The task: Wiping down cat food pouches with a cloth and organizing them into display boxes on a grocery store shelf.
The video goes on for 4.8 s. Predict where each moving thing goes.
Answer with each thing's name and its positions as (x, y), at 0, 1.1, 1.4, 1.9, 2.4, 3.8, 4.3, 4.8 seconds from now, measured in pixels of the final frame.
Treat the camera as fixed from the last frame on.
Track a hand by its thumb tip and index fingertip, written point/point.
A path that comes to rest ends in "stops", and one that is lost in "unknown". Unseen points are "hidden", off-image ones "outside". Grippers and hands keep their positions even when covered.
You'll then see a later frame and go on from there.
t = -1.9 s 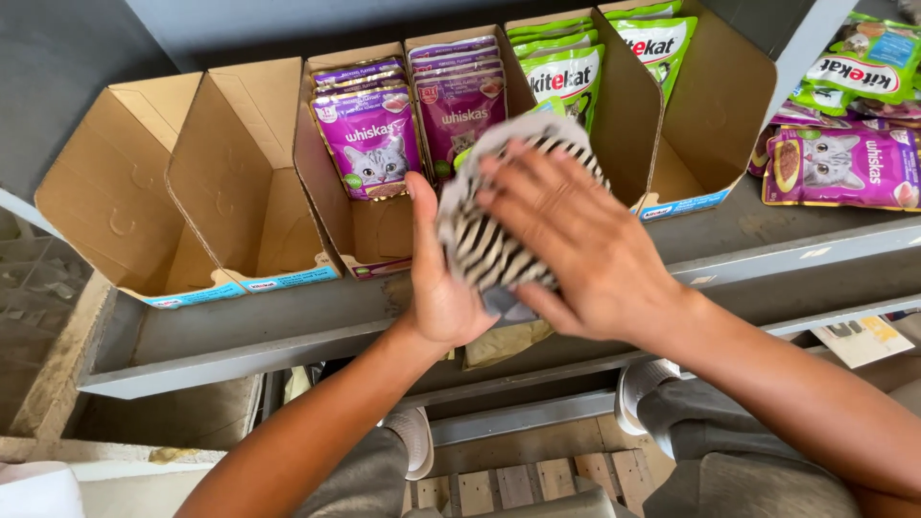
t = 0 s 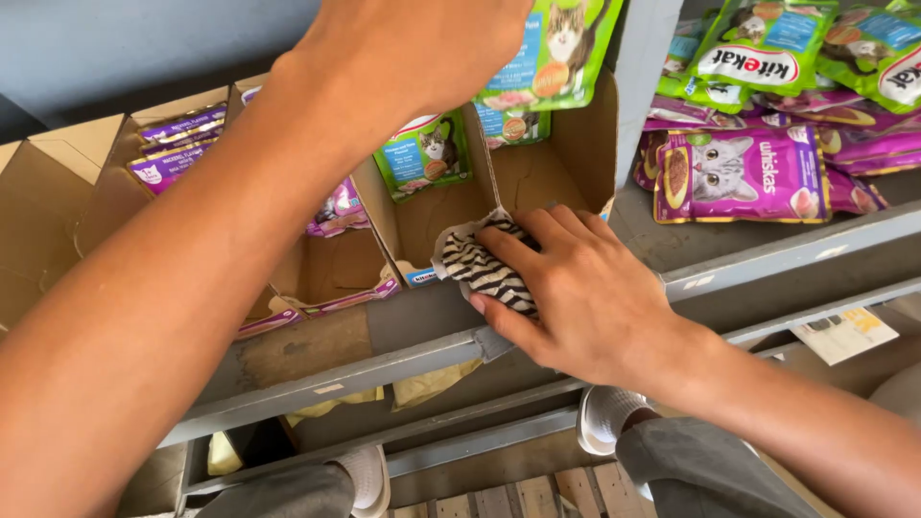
black-and-white striped cloth: (486, 266) (483, 285) (487, 281) (507, 294) (508, 304) (556, 322) (618, 308) (597, 303)
green Kitekat pouch: (550, 50) (504, 112) (503, 109) (502, 104) (507, 88) (490, 113) stops
green Kitekat pouch: (763, 40) (763, 40) (763, 40) (763, 40) (763, 40) (763, 40) (743, 109) (787, 180)
left hand: (532, 5)/(502, 12) (476, 83)/(476, 58) (536, 105)/(533, 110) (537, 192)/(534, 186) (545, 155)/(530, 112) (774, 124)/(742, 128) (833, 115)/(786, 54) (885, 108)/(838, 104)
right hand: (479, 297)/(485, 230) (482, 316)/(486, 250) (483, 315)/(489, 248) (494, 319)/(503, 263) (499, 322)/(508, 265) (507, 358)/(519, 304) (517, 370)/(522, 334) (531, 358)/(537, 300)

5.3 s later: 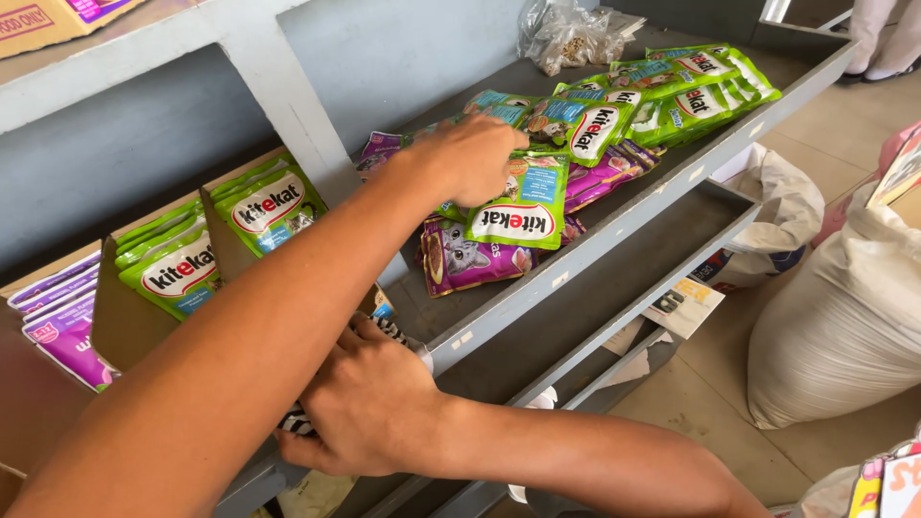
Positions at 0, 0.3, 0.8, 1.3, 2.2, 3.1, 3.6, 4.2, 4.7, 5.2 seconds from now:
black-and-white striped cloth: (345, 377) (361, 362) (277, 405) (208, 355) (126, 362) (64, 463) (38, 455) (72, 455) (62, 427) (77, 409)
green Kitekat pouch: hidden (426, 142) (409, 210) (19, 363) (119, 404) (124, 379) (123, 371) (123, 373) (146, 394) (157, 429)
green Kitekat pouch: (521, 200) (497, 184) stops
left hand: (497, 168)/(519, 144) (516, 174)/(509, 143) (365, 231)/(340, 226) outside outside/(78, 406) outside/(73, 386) outside/(56, 390) outside/(28, 423) outside/(83, 378) outside/(105, 364)
right hand: (287, 434)/(303, 375) (293, 434)/(310, 379) (263, 437)/(270, 371) (203, 338)/(214, 359) (105, 371)/(118, 376) outside/(55, 454) outside/(22, 437) outside/(13, 462) (91, 501)/outside (113, 472)/(33, 394)

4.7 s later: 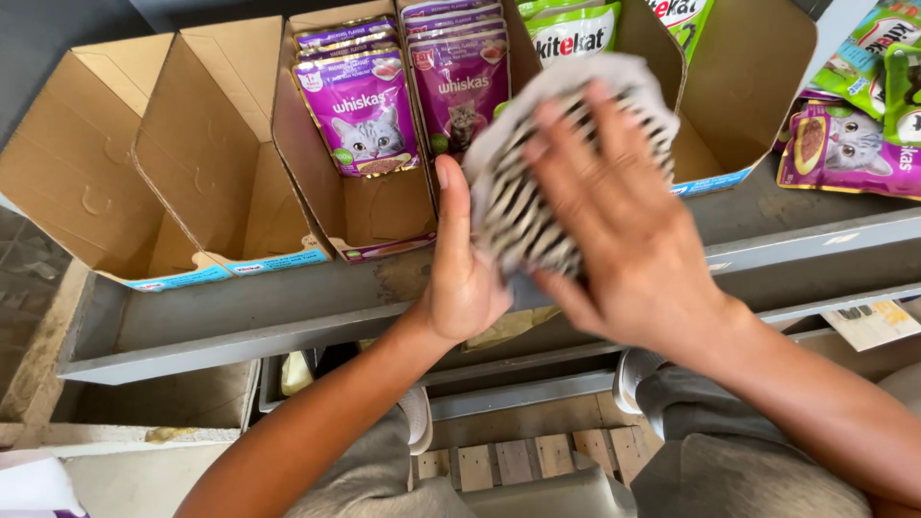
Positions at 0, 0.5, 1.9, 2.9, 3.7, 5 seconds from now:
black-and-white striped cloth: (561, 173) (566, 161) (550, 216) (572, 185) (560, 212) (569, 227)
green Kitekat pouch: (532, 180) (534, 219) (545, 155) (539, 184) (543, 150) (541, 152)
left hand: (443, 177)/(537, 134) (449, 179)/(562, 128) (447, 165)/(537, 140) (476, 175)/(559, 135) (458, 166)/(547, 151) (424, 167)/(540, 145)
right hand: (519, 259)/(529, 143) (543, 241)/(551, 126) (542, 306)/(516, 201) (564, 257)/(570, 145) (565, 294)/(539, 206) (579, 315)/(535, 210)

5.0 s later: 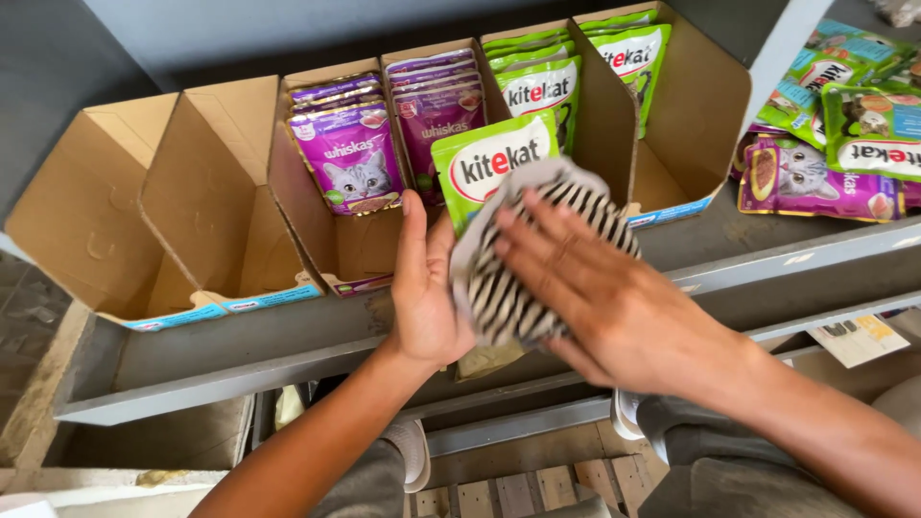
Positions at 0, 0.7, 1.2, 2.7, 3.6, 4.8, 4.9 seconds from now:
black-and-white striped cloth: (535, 256) (525, 249) (535, 235) (532, 232) (517, 258) (549, 237) (547, 247)
green Kitekat pouch: (507, 190) (528, 186) (508, 186) (495, 189) (487, 184) (486, 159) (491, 155)
left hand: (402, 207)/(506, 184) (407, 209)/(533, 192) (398, 212)/(512, 186) (406, 203)/(511, 164) (404, 207)/(499, 180) (454, 195)/(512, 166) (457, 197)/(511, 169)
right hand: (551, 337)/(502, 242) (541, 328)/(488, 246) (538, 319)/(504, 222) (539, 305)/(508, 213) (536, 334)/(483, 252) (547, 317)/(513, 226) (553, 329)/(505, 244)

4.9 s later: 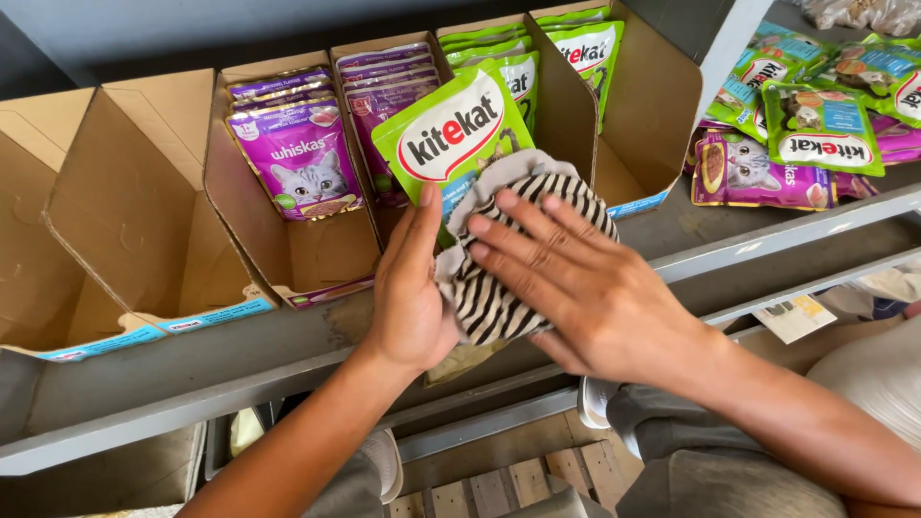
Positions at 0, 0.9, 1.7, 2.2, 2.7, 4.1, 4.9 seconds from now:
black-and-white striped cloth: (521, 248) (720, 264) (740, 225) (559, 260) (537, 221) (526, 235) (516, 250)
green Kitekat pouch: (460, 151) (657, 93) (600, 112) (489, 136) (437, 159) stops
left hand: (426, 196)/(482, 166) (610, 142)/(677, 111) (577, 156)/(638, 92) (448, 183)/(499, 152) (402, 184)/(459, 148) (408, 191)/(464, 156) (398, 185)/(455, 153)
right hand: (529, 332)/(478, 246) (720, 352)/(687, 247) (707, 316)/(721, 201) (568, 345)/(527, 251) (547, 293)/(524, 199) (530, 303)/(503, 217) (531, 321)/(499, 239)

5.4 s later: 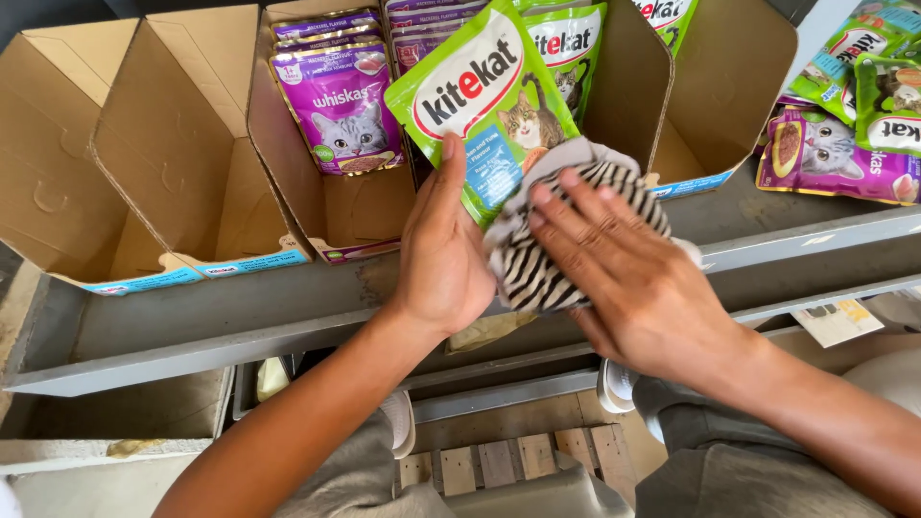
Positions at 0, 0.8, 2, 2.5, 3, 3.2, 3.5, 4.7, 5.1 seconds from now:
black-and-white striped cloth: (573, 227) (549, 253) (569, 214) (545, 252) (598, 188) (594, 189) (578, 216) (564, 244) (633, 173)
green Kitekat pouch: (485, 115) (493, 120) (481, 125) (495, 129) (488, 137) (501, 137) (506, 134) (497, 127) (496, 137)
left hand: (448, 150)/(504, 123) (447, 159)/(500, 139) (432, 161)/(501, 113) (425, 165)/(480, 114) (427, 156)/(505, 110) (436, 154)/(515, 110) (445, 154)/(523, 118) (434, 155)/(502, 118) (414, 146)/(514, 106)
right hand: (576, 302)/(537, 217) (540, 340)/(510, 244) (560, 294)/(543, 197) (553, 325)/(513, 241) (608, 249)/(604, 150) (592, 263)/(592, 159) (589, 276)/(585, 165) (559, 318)/(526, 229) (625, 243)/(632, 139)

